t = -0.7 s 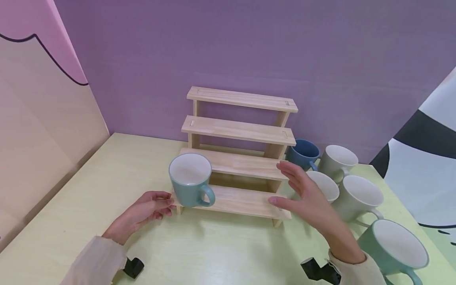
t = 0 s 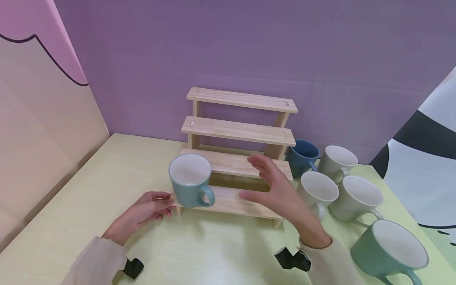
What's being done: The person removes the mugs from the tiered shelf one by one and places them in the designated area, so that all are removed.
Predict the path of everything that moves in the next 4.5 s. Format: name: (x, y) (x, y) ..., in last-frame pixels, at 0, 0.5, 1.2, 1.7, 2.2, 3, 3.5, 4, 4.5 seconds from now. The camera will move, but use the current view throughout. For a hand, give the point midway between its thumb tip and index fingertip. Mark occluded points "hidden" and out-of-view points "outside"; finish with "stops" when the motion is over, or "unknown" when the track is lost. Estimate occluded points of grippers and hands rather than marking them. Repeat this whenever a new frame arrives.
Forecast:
light teal mug with white interior: (191, 180) (191, 180) (191, 180) (190, 180) (190, 180) (206, 186) (229, 193) (253, 200) (281, 212)
right hand: (253, 173) (235, 171) (215, 168) (207, 171) (204, 169) (218, 177) (241, 183) (266, 191) (293, 203)

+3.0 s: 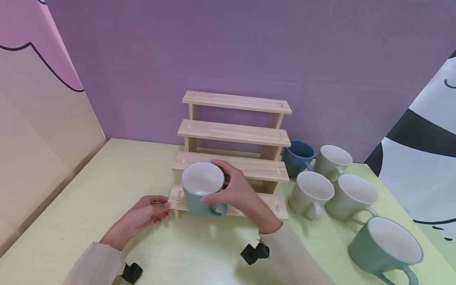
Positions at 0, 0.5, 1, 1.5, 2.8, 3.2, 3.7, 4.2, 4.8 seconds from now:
light teal mug with white interior: (203, 188) (226, 194) (251, 201) (278, 212) (324, 238) (329, 242) stops
right hand: (215, 179) (238, 184) (262, 191) (290, 202) (336, 224) (341, 229) stops

